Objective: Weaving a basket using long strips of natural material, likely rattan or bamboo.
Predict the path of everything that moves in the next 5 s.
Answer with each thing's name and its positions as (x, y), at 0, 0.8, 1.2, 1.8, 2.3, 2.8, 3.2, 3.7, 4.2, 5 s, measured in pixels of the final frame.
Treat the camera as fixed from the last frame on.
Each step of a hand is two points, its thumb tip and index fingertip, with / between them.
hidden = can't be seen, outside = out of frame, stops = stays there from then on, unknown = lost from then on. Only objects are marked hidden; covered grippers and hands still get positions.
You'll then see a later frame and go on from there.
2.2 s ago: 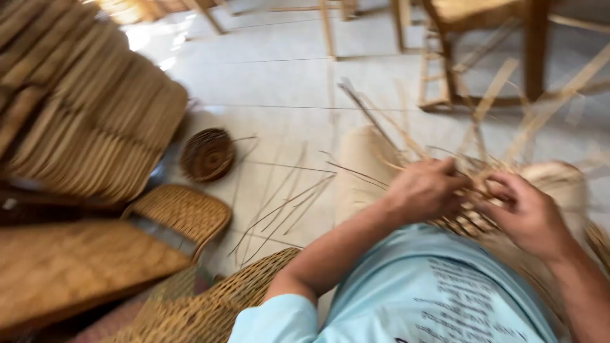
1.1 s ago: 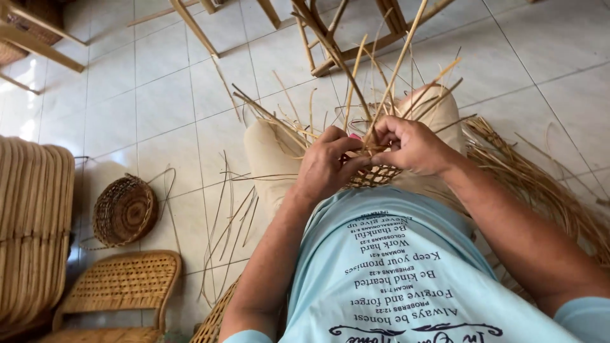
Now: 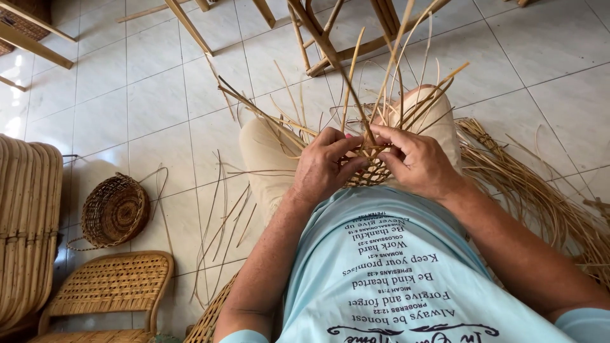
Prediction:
left hand: (367, 161)/(362, 138) (369, 164)/(365, 146) (367, 161)/(359, 145) (358, 165)/(343, 144) (371, 169)/(351, 146) (371, 164)/(365, 141) (374, 164)/(362, 144) (376, 166)/(363, 147) (356, 150)/(349, 130) (379, 103)/(358, 70)
right hand: (380, 155)/(369, 126) (376, 157)/(363, 134) (372, 157)/(369, 128) (378, 158)/(361, 141) (369, 161)/(367, 149) (379, 158)/(378, 150) (388, 157)/(375, 135) (376, 157)/(374, 146) (375, 153)/(374, 136) (372, 156)/(369, 140)

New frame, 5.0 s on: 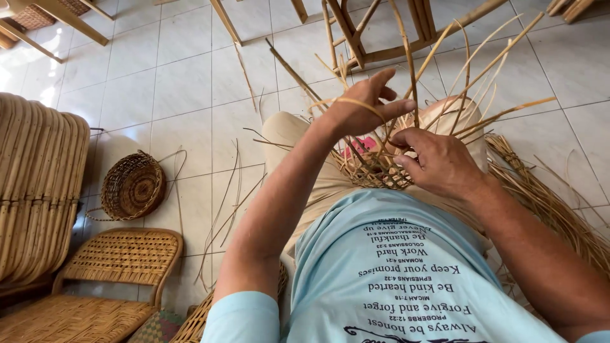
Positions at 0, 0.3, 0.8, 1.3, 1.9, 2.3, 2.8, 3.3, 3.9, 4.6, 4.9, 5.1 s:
partly woven rattan basket: (381, 167) (383, 167) (379, 166) (383, 164) (383, 168) (393, 169) (398, 170) (402, 169) (407, 171) (421, 174) (416, 174) (414, 174)
left hand: (413, 106)/(394, 71) (429, 108)/(422, 36) (373, 6)/(354, 51) (421, 134)/(408, 137) (309, 69)/(327, 84) (305, 199)/(322, 188) (383, 145)/(398, 117) (401, 172)/(394, 149) (402, 164)/(398, 148) (409, 169)/(409, 153) (404, 172)/(402, 158) (403, 172)/(401, 158)
right hand: (397, 159)/(396, 143) (397, 162)/(397, 140) (397, 174)/(400, 159) (398, 171)/(405, 156) (396, 176)/(400, 160) (405, 168)/(404, 153) (410, 164)/(407, 143) (413, 169)/(404, 149) (413, 167)/(417, 153) (411, 159)/(403, 165) (413, 159)/(404, 164) (409, 157)/(408, 165)

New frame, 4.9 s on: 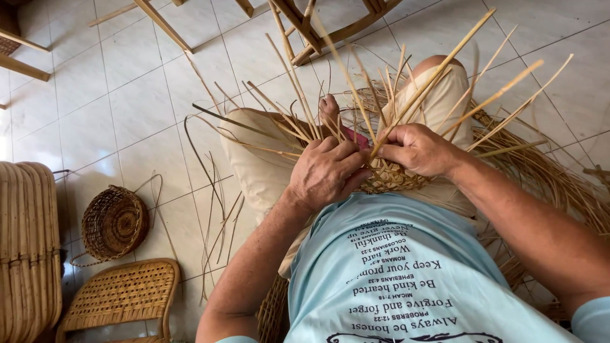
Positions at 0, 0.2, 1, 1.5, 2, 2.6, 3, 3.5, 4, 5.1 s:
partly woven rattan basket: (385, 170) (383, 169) (380, 170) (368, 172) (367, 170) (371, 170) (379, 168) (378, 165) (397, 166) (389, 165)
left hand: (371, 173)/(368, 157) (370, 172)/(366, 157) (363, 149)/(356, 145) (352, 150)/(346, 135) (354, 170)/(345, 154) (359, 164)/(358, 157) (370, 170)/(367, 141) (362, 174)/(365, 148) (393, 167)/(395, 135) (382, 168)/(364, 129)
right hand: (380, 153)/(373, 159) (375, 152)/(376, 160) (378, 156)/(375, 150) (366, 158)/(363, 153) (370, 151)/(363, 144) (377, 161)/(372, 146) (381, 155)/(381, 136) (382, 153)/(371, 145) (404, 144)/(403, 132) (403, 154)/(390, 135)

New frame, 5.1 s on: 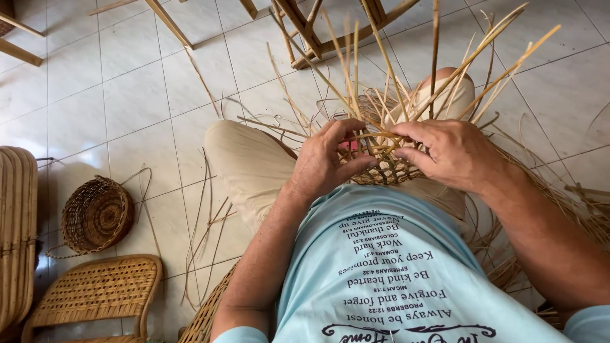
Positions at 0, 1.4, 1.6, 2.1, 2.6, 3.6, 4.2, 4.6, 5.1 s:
left hand: (379, 161)/(364, 122) (378, 196)/(383, 186) (344, 136)/(352, 102) (348, 141)/(334, 139) (359, 136)/(357, 129) (371, 131)/(347, 138) (357, 70)/(351, 67) (293, 139)/(303, 140) (350, 122)/(344, 69)
right hand: (399, 151)/(388, 131) (391, 148)/(387, 135) (387, 159)/(384, 144) (384, 158)/(384, 146) (386, 157)/(386, 146) (383, 160)/(383, 151) (386, 158)/(383, 145) (391, 156)/(391, 147) (385, 157)/(372, 138)

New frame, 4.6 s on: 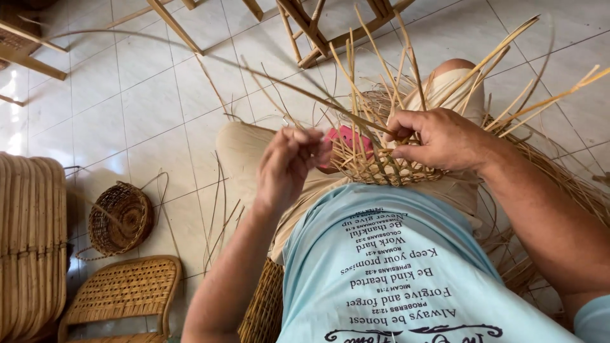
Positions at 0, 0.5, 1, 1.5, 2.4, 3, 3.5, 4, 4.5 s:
partly woven rattan basket: (385, 160) (380, 161) (380, 161) (379, 162) (384, 163) (397, 164) (393, 164) stops
left hand: (292, 141)/(303, 142) (346, 122)/(336, 70) (364, 131)/(362, 129) (358, 133)/(361, 128) (366, 162)/(371, 140) (381, 173)/(377, 157) (376, 167)/(371, 166) (387, 172)/(379, 149) (381, 166)/(377, 146)
right hand: (394, 154)/(393, 144) (387, 155)/(373, 136) (389, 153)/(377, 131) (388, 153)/(376, 130) (393, 159)/(385, 143) (386, 131)/(393, 145) (386, 132)/(392, 148) (386, 137)/(393, 152) (393, 158)/(389, 147)

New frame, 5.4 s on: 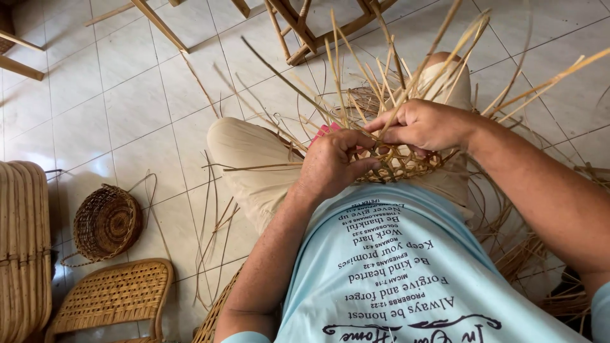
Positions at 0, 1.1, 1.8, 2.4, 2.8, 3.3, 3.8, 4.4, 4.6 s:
partly woven rattan basket: (396, 158) (385, 158) (392, 152) (387, 121) (415, 151) (384, 153) (385, 142) (337, 142) (329, 147)
left hand: (379, 167)/(374, 145) (375, 165)/(370, 141) (370, 162)/(358, 120) (386, 149)/(377, 92) (414, 171)/(427, 102) (331, 101)/(350, 87) (86, 165)/(37, 134) (335, 153)/(324, 107) (333, 162)/(317, 125)
right hand: (390, 139)/(370, 132) (389, 148)/(371, 122) (445, 121)/(446, 125) (410, 159)/(412, 128) (431, 162)/(439, 130) (410, 159)/(413, 128) (416, 142)/(429, 111) (340, 143)/(341, 109) (337, 154)/(331, 127)

